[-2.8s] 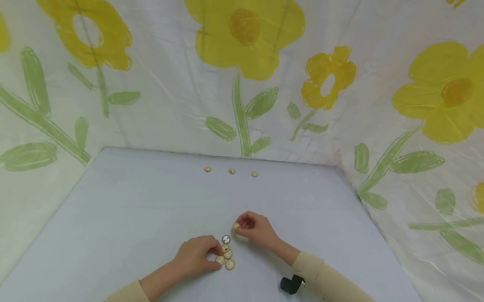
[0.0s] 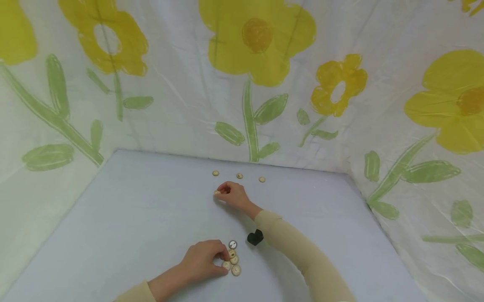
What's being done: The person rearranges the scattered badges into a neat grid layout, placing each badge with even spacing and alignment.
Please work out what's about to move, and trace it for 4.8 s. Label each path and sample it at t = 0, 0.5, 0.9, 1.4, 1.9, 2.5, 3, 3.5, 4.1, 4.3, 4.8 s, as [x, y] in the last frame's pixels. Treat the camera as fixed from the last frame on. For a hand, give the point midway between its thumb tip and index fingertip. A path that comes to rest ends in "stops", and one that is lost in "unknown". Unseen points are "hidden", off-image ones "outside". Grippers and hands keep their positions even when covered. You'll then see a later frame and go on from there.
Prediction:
right hand: [214, 194] [211, 190] [210, 190] [210, 190] [214, 189] [223, 194] [230, 204] [235, 217] [235, 228] [237, 232] [237, 245]

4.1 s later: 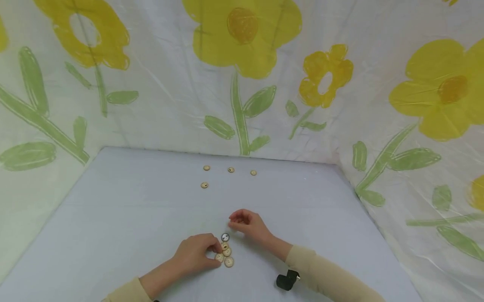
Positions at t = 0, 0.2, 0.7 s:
right hand: [227, 222] [228, 225] [229, 238]

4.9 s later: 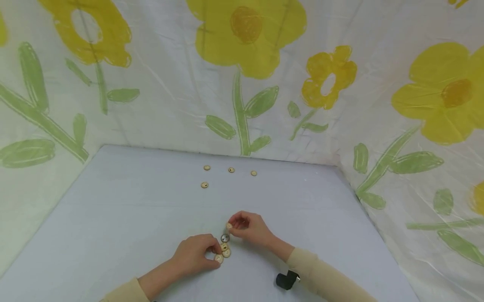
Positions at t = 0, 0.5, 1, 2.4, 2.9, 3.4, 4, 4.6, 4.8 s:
round cream badge: [229, 226] [228, 216] [230, 205] [231, 187] stops
right hand: [226, 228] [226, 216] [227, 206] [229, 187] [228, 187] [227, 187] [228, 188] [233, 191] [234, 195]

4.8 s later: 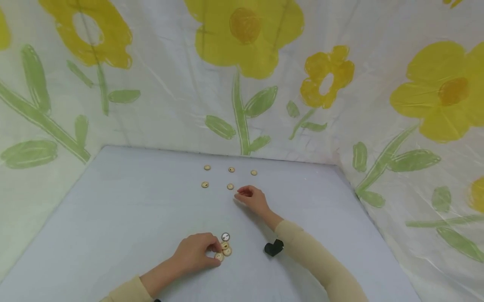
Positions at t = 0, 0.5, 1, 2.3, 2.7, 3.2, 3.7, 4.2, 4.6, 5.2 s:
round cream badge: [227, 252] [227, 252] [227, 252] [227, 252] [227, 250] [228, 250] [228, 249] [230, 246] [233, 243] [239, 231]
right hand: [234, 194] [234, 206] [232, 222] [224, 246] [222, 249] [221, 251] [223, 250] [225, 247] [229, 243] [234, 232]

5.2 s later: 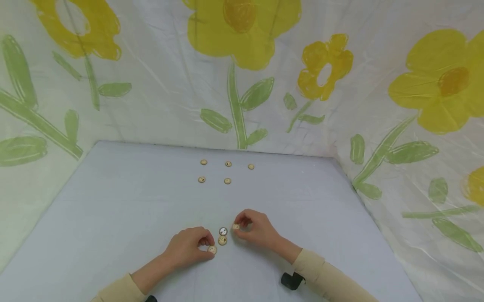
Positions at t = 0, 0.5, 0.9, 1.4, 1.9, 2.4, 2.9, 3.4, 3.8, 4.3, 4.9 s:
round cream badge: [236, 226] [240, 215] [244, 208] [249, 201] [251, 193] [253, 187] [253, 184] stops
right hand: [232, 228] [238, 216] [242, 209] [246, 202] [249, 194] [251, 188] [251, 183] [250, 183] [250, 183] [250, 183] [247, 189]

